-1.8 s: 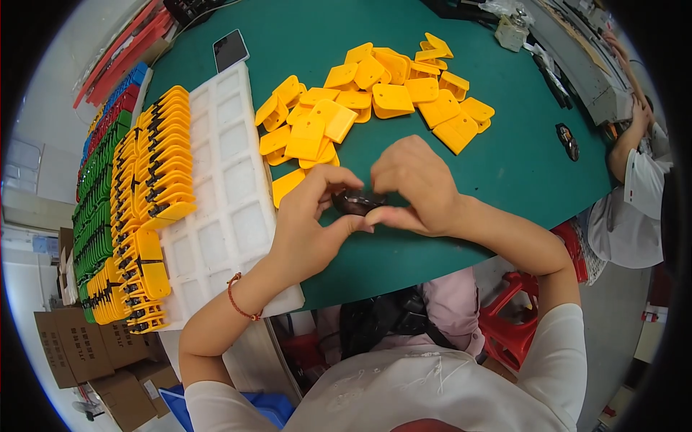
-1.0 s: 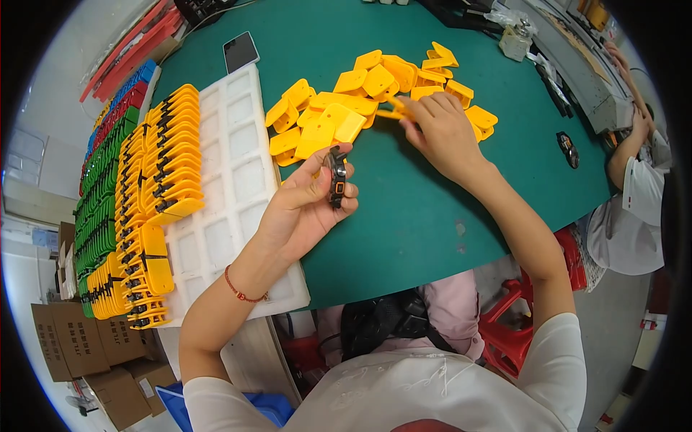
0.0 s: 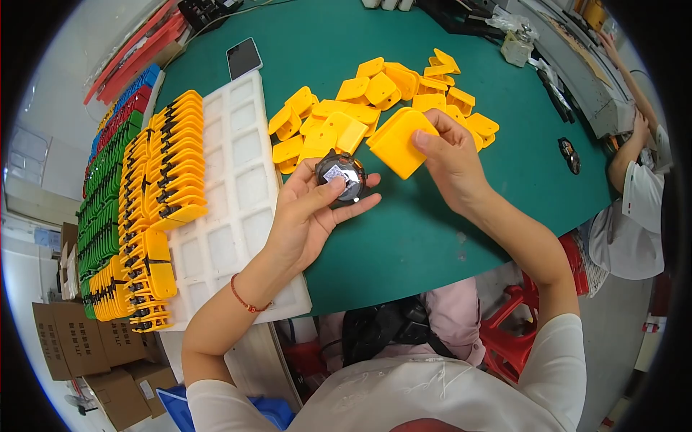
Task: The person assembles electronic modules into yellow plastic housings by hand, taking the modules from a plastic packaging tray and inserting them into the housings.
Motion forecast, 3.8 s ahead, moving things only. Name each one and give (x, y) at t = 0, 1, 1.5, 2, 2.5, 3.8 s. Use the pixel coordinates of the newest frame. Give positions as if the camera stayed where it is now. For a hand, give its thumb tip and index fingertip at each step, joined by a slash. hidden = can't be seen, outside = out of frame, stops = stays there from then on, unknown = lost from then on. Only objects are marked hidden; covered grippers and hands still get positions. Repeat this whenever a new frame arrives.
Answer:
black smartwatch module: (341, 177) (352, 183) (365, 191) (350, 190) (201, 203) (167, 224)
black smartwatch module: (569, 154) (569, 154) (569, 154) (569, 154) (569, 154) (516, 121)
yellow plastic clip: (402, 141) (366, 221) (352, 221) (351, 222) (177, 221) hidden
yellow plastic clip: (428, 103) (426, 108) (404, 124) (378, 172) (235, 190) (187, 229)
left hand: (341, 174)/(338, 161) (343, 187)/(346, 165) (368, 206)/(352, 180) (371, 207)/(349, 175) (213, 220)/(199, 194) (361, 249)/(379, 225)
right hand: (413, 135)/(410, 129) (436, 104)/(448, 96) (412, 124)/(405, 99) (386, 168)/(378, 145) (489, 150)/(467, 96) (506, 140)/(529, 94)

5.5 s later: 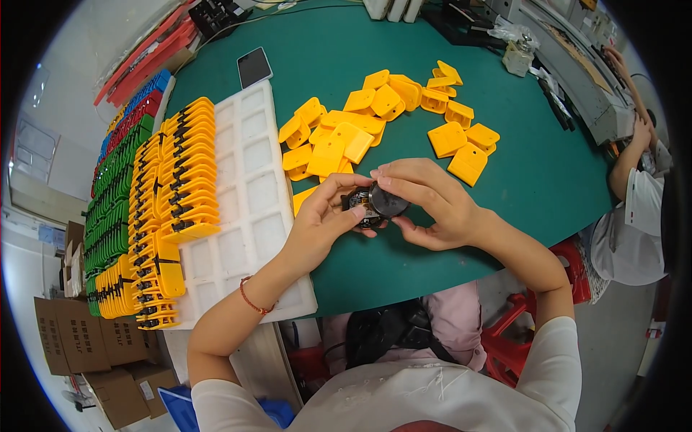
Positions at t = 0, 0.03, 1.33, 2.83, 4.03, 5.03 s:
black smartwatch module: (371, 205) (371, 205) (369, 206) (370, 216) (387, 226) (383, 231)
left hand: (363, 211)/(369, 181) (364, 212)/(369, 181) (350, 210)/(367, 173) (358, 220)/(371, 181) (382, 246)/(379, 217) (368, 232)/(361, 229)
right hand: (400, 216)/(383, 181) (400, 216)/(383, 181) (387, 229)/(381, 200) (386, 237)/(378, 210) (390, 240)/(411, 225) (385, 245)/(397, 229)

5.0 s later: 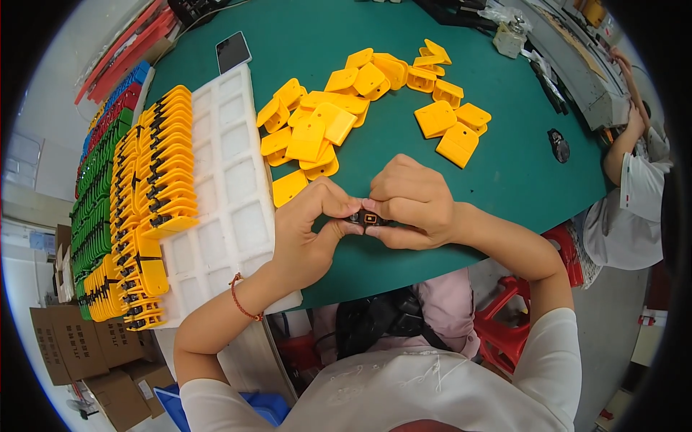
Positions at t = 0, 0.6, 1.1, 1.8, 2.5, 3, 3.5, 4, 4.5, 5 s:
black smartwatch module: (368, 218) (345, 174) (343, 176) (342, 182) (358, 193) (334, 189) (161, 243) stops
black smartwatch module: (558, 145) (558, 145) (558, 145) (558, 145) (558, 145) (558, 145) (558, 145) (558, 145) (513, 120) (344, 180)
yellow plastic clip: (436, 119) (412, 115) (393, 176) (367, 212) (343, 225) (333, 227) hidden hidden hidden hidden
yellow plastic clip: (457, 145) hidden hidden (455, 139) (399, 152) (376, 175) (181, 241) stops
left hand: (351, 219)/(344, 216) (335, 184)/(333, 158) (338, 193)/(320, 168) (340, 195)/(337, 165) (368, 217)/(356, 179) (358, 218)/(343, 186) (171, 251)/(162, 232) (161, 246)/(156, 213) (362, 246)/(370, 224) (308, 153)/(342, 149)
right hand: (370, 232)/(382, 215) (422, 128)/(430, 115) (418, 175)/(413, 159) (455, 159)/(453, 112) (414, 142)/(414, 117) (398, 173)/(391, 122) (533, 175)/(531, 112) (558, 150)/(572, 117) (503, 134)/(527, 97) (360, 212)/(343, 169)

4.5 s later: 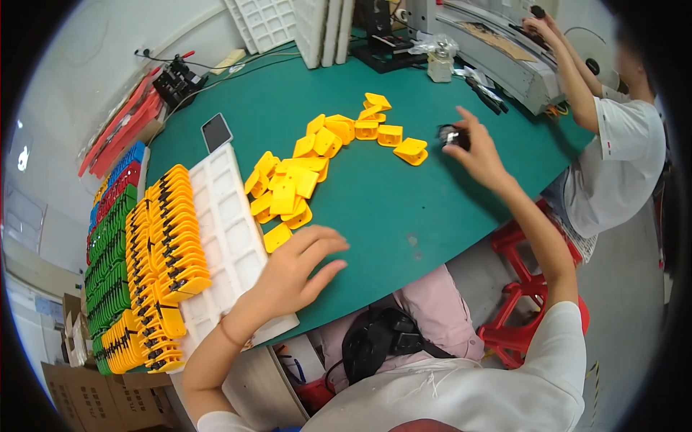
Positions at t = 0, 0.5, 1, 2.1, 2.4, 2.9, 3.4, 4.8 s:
black smartwatch module: (454, 136) (314, 222) (314, 216) (321, 220) (321, 222) (323, 224) (324, 226) (324, 231)
left hand: (338, 268)/(340, 249) (287, 205)/(313, 199) (300, 220)/(307, 199) (310, 229)/(315, 200) (313, 232)/(317, 201) (317, 235)/(318, 202) (331, 244)/(320, 212) (341, 247)/(327, 221)
right hand: (451, 152)/(462, 112) (336, 245)/(313, 212) (345, 231)/(327, 206) (343, 239)/(337, 217) (342, 241)/(339, 219) (343, 242)/(343, 221) (341, 252)/(333, 214) (338, 231)/(336, 216)

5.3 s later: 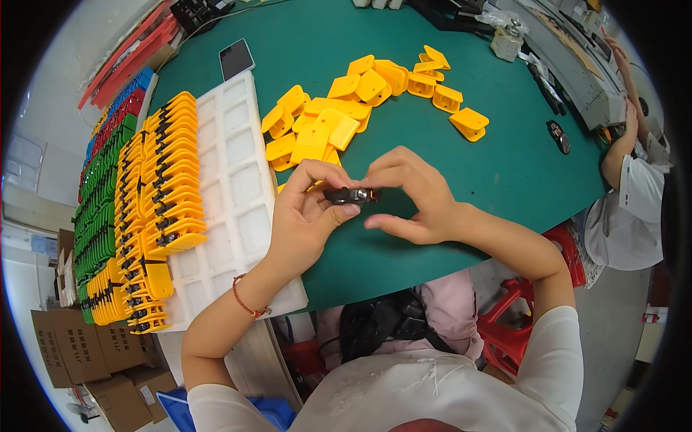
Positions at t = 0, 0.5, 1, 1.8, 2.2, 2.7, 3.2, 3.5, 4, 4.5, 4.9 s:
black smartwatch module: (350, 195) (357, 201) (362, 195) (357, 184) (354, 181) (364, 199) (204, 245) (170, 257) stops
black smartwatch module: (558, 136) (558, 136) (558, 136) (558, 136) (558, 136) (558, 136) (558, 136) (558, 136) (558, 136) (509, 113) (348, 186)
yellow plastic clip: (469, 123) (469, 123) (460, 139) (394, 203) (344, 222) (357, 232) (180, 273) hidden hidden hidden hidden
yellow plastic clip: (448, 98) (448, 98) (448, 98) (448, 98) (446, 101) (378, 173) (233, 242) (186, 256) stops
left hand: (357, 212)/(342, 187) (354, 214)/(357, 189) (355, 209)/(349, 186) (352, 197)/(342, 170) (358, 196)/(355, 163) (382, 223)/(363, 164) (220, 262)/(208, 234) (175, 268)/(166, 249) (203, 275)/(201, 213) (378, 246)/(393, 199) (317, 160)/(345, 153)
right hand: (371, 220)/(369, 184) (385, 217)/(382, 178) (461, 149)/(463, 127) (420, 151)/(406, 91) (437, 113)/(456, 110) (397, 150)/(409, 174) (484, 191)/(453, 165) (505, 196)/(490, 166) (537, 155)/(549, 126) (504, 128)/(525, 87) (364, 217)/(342, 150)

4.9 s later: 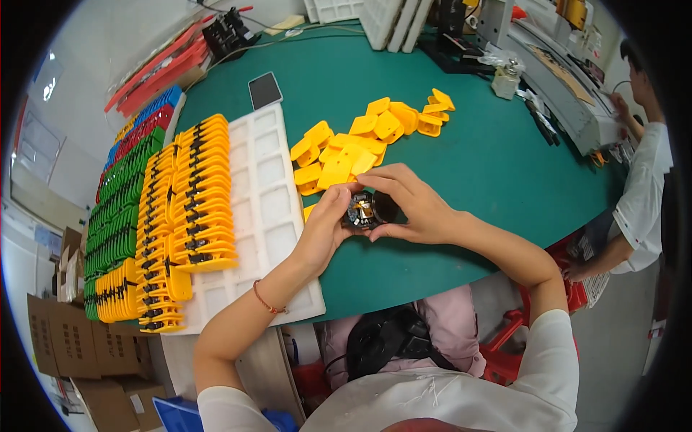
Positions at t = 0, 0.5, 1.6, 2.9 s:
black smartwatch module: (367, 210) (369, 205) (376, 214) (380, 237)
left hand: (342, 187)/(364, 183) (346, 198)/(365, 184) (367, 224)/(371, 187) (372, 238)/(377, 225)
right hand: (378, 238)/(364, 179) (387, 234)/(382, 192) (389, 236)/(382, 207) (386, 247)/(391, 232)

